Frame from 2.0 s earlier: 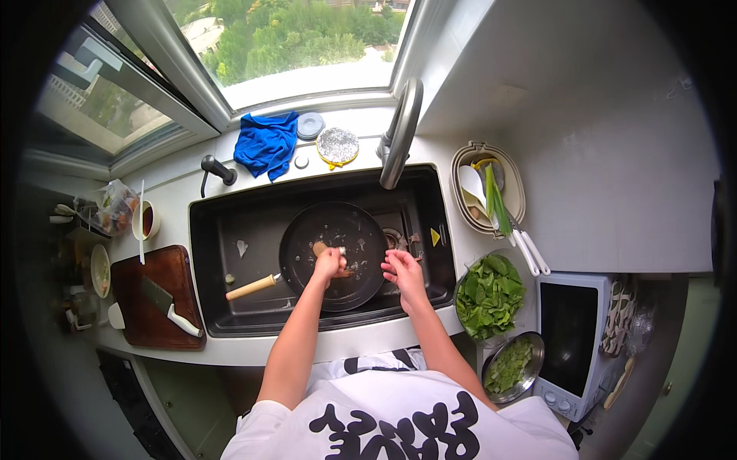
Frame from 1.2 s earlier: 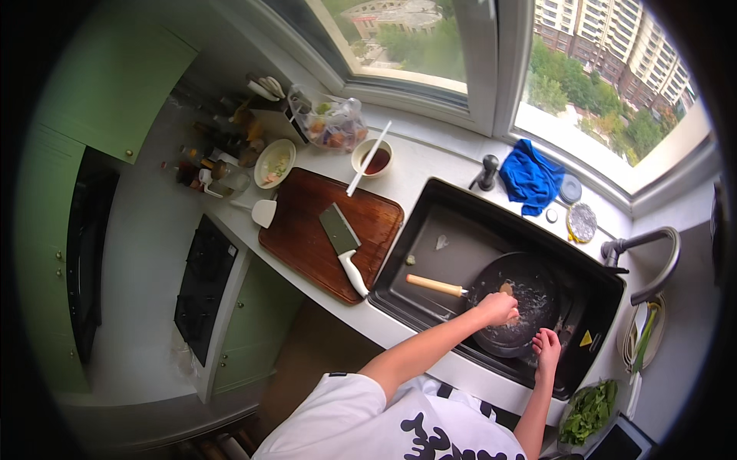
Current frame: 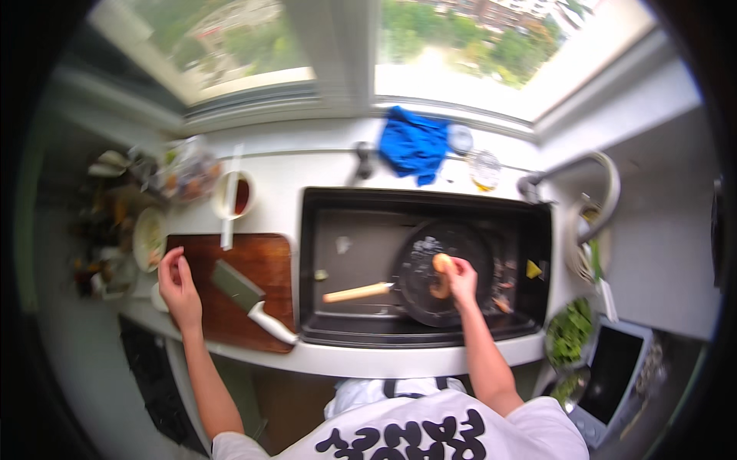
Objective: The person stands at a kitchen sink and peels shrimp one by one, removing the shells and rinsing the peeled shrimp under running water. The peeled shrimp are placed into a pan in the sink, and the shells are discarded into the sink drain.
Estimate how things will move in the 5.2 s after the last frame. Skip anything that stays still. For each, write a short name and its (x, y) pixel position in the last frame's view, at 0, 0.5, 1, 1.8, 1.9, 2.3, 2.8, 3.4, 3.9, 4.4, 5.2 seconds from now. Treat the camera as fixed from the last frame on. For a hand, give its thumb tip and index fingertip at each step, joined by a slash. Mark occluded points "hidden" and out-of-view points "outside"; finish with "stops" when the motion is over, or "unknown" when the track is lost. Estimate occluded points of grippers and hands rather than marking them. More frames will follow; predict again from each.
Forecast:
orange shrimp: (441, 263) (512, 292) (526, 286) (522, 291) (524, 288) (530, 279) (544, 295) (529, 296) (523, 299) (529, 295) (527, 291)
left hand: (184, 257)/(184, 251) (497, 290)/(497, 279) (507, 297)/(519, 283) (508, 285)/(504, 279) (513, 288)/(509, 282) (515, 283)/(514, 278) (508, 268)/(512, 259) (514, 294)/(519, 289) (514, 289)/(516, 284) (518, 275)/(514, 271) (500, 265)/(495, 263)
right hand: (448, 264)/(451, 260) (497, 290)/(497, 283) (507, 286)/(499, 279) (512, 286)/(506, 287) (513, 284)/(508, 286) (526, 281)/(520, 283) (534, 289)/(522, 290) (518, 280)/(511, 287) (512, 285)/(508, 288) (522, 285)/(515, 289) (513, 294)/(515, 285)

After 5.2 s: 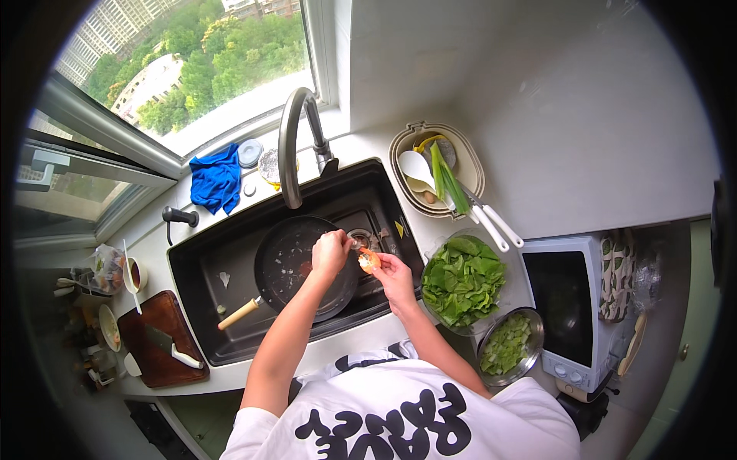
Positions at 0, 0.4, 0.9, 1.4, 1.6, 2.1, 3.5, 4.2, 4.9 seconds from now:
orange shrimp: (368, 260) (369, 253) (367, 257) (370, 253) (369, 254) (358, 272) (368, 251) (365, 245) (376, 250)
left hand: (351, 241)/(346, 242) (365, 264)/(374, 246) (367, 271)/(363, 264) (358, 269)/(358, 266) (359, 259)/(359, 256) (357, 269)/(357, 265) (367, 262)/(361, 255) (361, 254)/(361, 248) (349, 244)/(348, 239)
right hand: (371, 266)/(373, 255) (377, 259)/(380, 252) (371, 263)/(373, 258) (376, 254)/(372, 254) (375, 257)/(373, 254) (364, 263)/(365, 260) (372, 257)/(374, 253) (373, 249)/(369, 252) (381, 249)/(377, 249)

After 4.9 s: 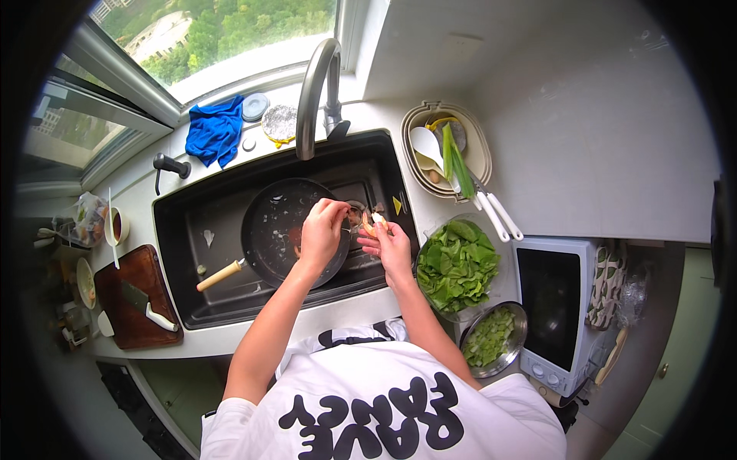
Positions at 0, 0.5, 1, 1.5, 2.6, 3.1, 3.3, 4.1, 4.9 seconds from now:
orange shrimp: (373, 223) (369, 227) (362, 225) (360, 226) (353, 245) (354, 235) (356, 237) (375, 232) (363, 218)
left hand: (347, 212)/(348, 207) (354, 229)/(353, 226) (355, 240)/(350, 233) (356, 242)/(352, 237) (349, 240)/(354, 227) (351, 226)/(347, 225) (353, 232)/(354, 225) (367, 226)/(367, 225) (361, 230)/(366, 216)
right hand: (378, 222)/(373, 222) (370, 227)/(375, 212) (364, 229)/(367, 217) (363, 228)/(368, 222) (357, 232)/(355, 240) (358, 234)/(358, 239) (362, 231)/(362, 238) (378, 227)/(369, 231) (377, 221)/(369, 220)

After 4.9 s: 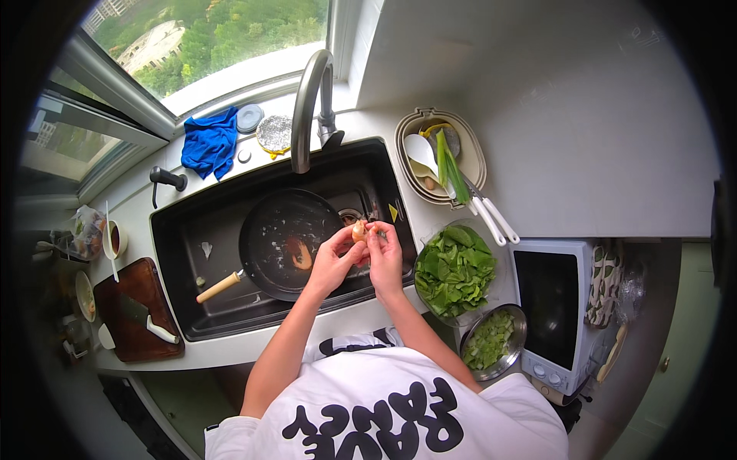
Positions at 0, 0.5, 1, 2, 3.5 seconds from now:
orange shrimp: (359, 230) (326, 241) (316, 258) hidden (83, 308)
orange shrimp: (302, 255) (302, 255) (302, 255) (302, 255) (287, 257)
left hand: (357, 239)/(362, 225) (334, 244)/(335, 229) (316, 262)/(312, 256) (306, 273)/(300, 270) (96, 290)/(96, 286)
right hand: (373, 230)/(365, 229) (358, 232)/(352, 228) (335, 248)/(340, 246) (378, 249)/(383, 232) (292, 255)/(294, 248)

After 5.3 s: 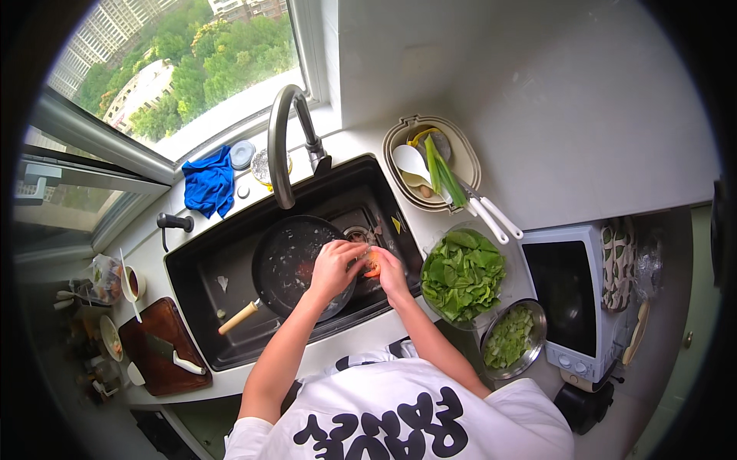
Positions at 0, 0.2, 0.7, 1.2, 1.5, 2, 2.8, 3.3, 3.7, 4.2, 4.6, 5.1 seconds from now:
orange shrimp: (372, 267) (365, 269) (360, 268) (356, 264) (361, 246) (355, 264) (342, 263) (359, 247) (345, 240) (358, 245) stops
left hand: (357, 262)/(359, 245) (362, 275)/(364, 266) (356, 265)/(356, 264) (351, 255)/(350, 258) (360, 275)/(354, 275) (358, 267)/(357, 259) (341, 258)/(344, 258) (350, 259)/(354, 242) (353, 245)/(350, 244) (357, 249)/(353, 248) (352, 249)/(350, 249) (345, 249)/(351, 240)
right hand: (379, 251)/(371, 248) (370, 253)/(368, 259) (365, 260)/(365, 263) (365, 259)/(360, 258) (368, 250)/(364, 246) (358, 256)/(356, 265) (352, 253)/(348, 256) (372, 242)/(362, 250) (351, 244)/(352, 246) (359, 255)/(362, 254) (365, 253)/(360, 256) (361, 258)/(356, 261)

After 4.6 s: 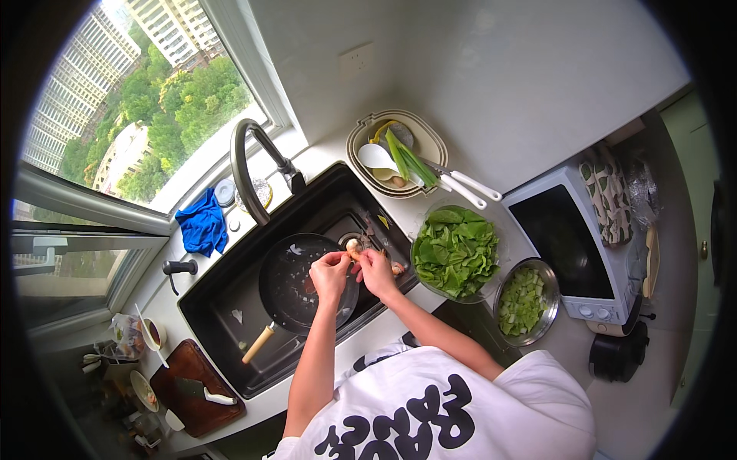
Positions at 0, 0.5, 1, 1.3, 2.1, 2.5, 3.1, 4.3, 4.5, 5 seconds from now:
left hand: (344, 254)/(344, 254) (340, 255)/(343, 247) (348, 255)/(346, 255) (345, 259)/(345, 262) (334, 261)/(334, 251) (351, 266)/(347, 261) (353, 268)/(349, 264) (354, 269)/(354, 265) (353, 285)/(355, 276) (339, 247)/(345, 249)
right hand: (358, 255)/(355, 259) (354, 260)/(351, 264) (352, 267)/(357, 265) (348, 277)/(351, 271) (358, 254)/(357, 253) (356, 263)/(357, 258) (356, 253)/(362, 252) (361, 250)/(359, 255) (368, 242)/(366, 247) (354, 249)/(354, 247)

